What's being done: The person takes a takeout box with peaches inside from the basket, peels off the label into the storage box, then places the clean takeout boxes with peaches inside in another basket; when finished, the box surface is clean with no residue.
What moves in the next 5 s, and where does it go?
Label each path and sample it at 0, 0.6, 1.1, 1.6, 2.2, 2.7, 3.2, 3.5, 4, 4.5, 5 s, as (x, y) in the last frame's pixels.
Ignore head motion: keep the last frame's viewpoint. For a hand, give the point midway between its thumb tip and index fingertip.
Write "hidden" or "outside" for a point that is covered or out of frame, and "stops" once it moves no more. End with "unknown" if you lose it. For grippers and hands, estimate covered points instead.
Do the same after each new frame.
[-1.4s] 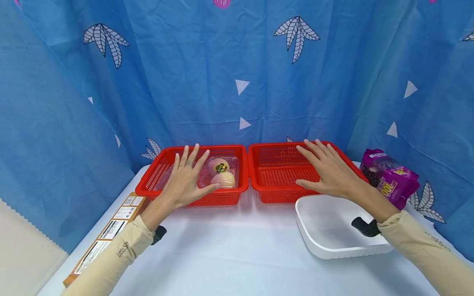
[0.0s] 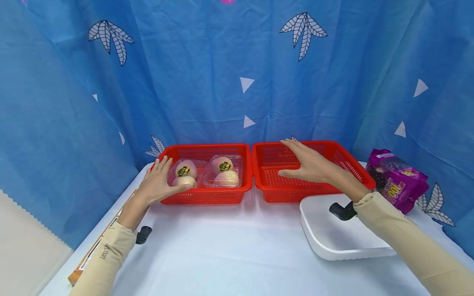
clear plastic box of peaches: (225, 171) (225, 171) (225, 171) (225, 171) (225, 171) (225, 171) (220, 171) (219, 170) (223, 168) (223, 166) (221, 158)
black and yellow label: (224, 166) (224, 166) (224, 166) (224, 166) (224, 166) (224, 166) (220, 166) (218, 164) (217, 165) (217, 163) (216, 153)
left hand: (177, 173) (163, 180) stops
right hand: (281, 158) (259, 155) (244, 155) (234, 155) (223, 158) (222, 158) (224, 159) (226, 163) (226, 164) (226, 161) (229, 152)

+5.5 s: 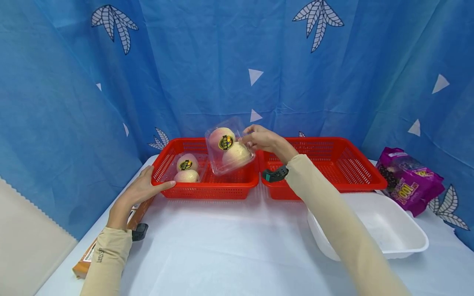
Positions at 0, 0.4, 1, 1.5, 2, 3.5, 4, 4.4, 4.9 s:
clear plastic box of peaches: (229, 147) (232, 147) (238, 172) (250, 195) (259, 216) (260, 229) stops
black and yellow label: (226, 142) (229, 142) (238, 168) (251, 192) (260, 214) (262, 222) stops
right hand: (242, 137) (246, 134) (252, 154) (261, 174) (265, 194) (263, 207) (262, 208) (263, 215) (262, 218)

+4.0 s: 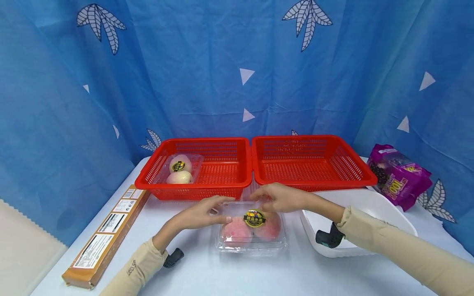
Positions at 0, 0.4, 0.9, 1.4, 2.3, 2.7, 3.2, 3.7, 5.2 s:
black and yellow label: (254, 219) (255, 219) (255, 219) (255, 220) (266, 215) (289, 211) (319, 210) (331, 217) (327, 226)
right hand: (254, 207) (255, 215) (254, 218) (256, 216) (268, 211) (290, 207) (321, 206) (330, 213) (329, 226)

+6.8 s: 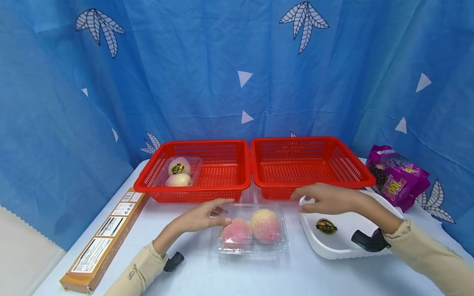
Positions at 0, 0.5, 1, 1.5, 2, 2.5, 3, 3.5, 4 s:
clear plastic box of peaches: (251, 229) (251, 230) (252, 230) (252, 230) (252, 232) (251, 236) (253, 246) (254, 248) (257, 242)
right hand: (295, 210) (271, 207) (259, 210) (255, 211) (255, 214) (257, 220) (263, 226) (263, 233) (266, 227)

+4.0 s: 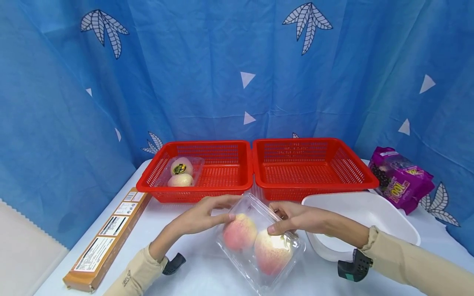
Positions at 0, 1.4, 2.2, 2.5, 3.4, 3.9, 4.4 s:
clear plastic box of peaches: (259, 243) (309, 159) (322, 144) (320, 148) (319, 159) (319, 162) hidden
left hand: (239, 210) (259, 173) (261, 175) unknown
right hand: (268, 229) (325, 156) (338, 139) (334, 142) (331, 151) (332, 155) unknown

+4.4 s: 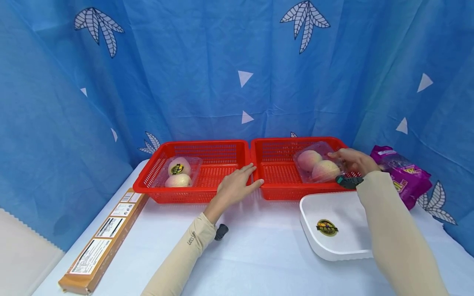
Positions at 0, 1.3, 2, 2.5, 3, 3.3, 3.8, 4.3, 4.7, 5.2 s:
left hand: (260, 175) (260, 175) (259, 175) (248, 176) (177, 163) (154, 166) (148, 169) stops

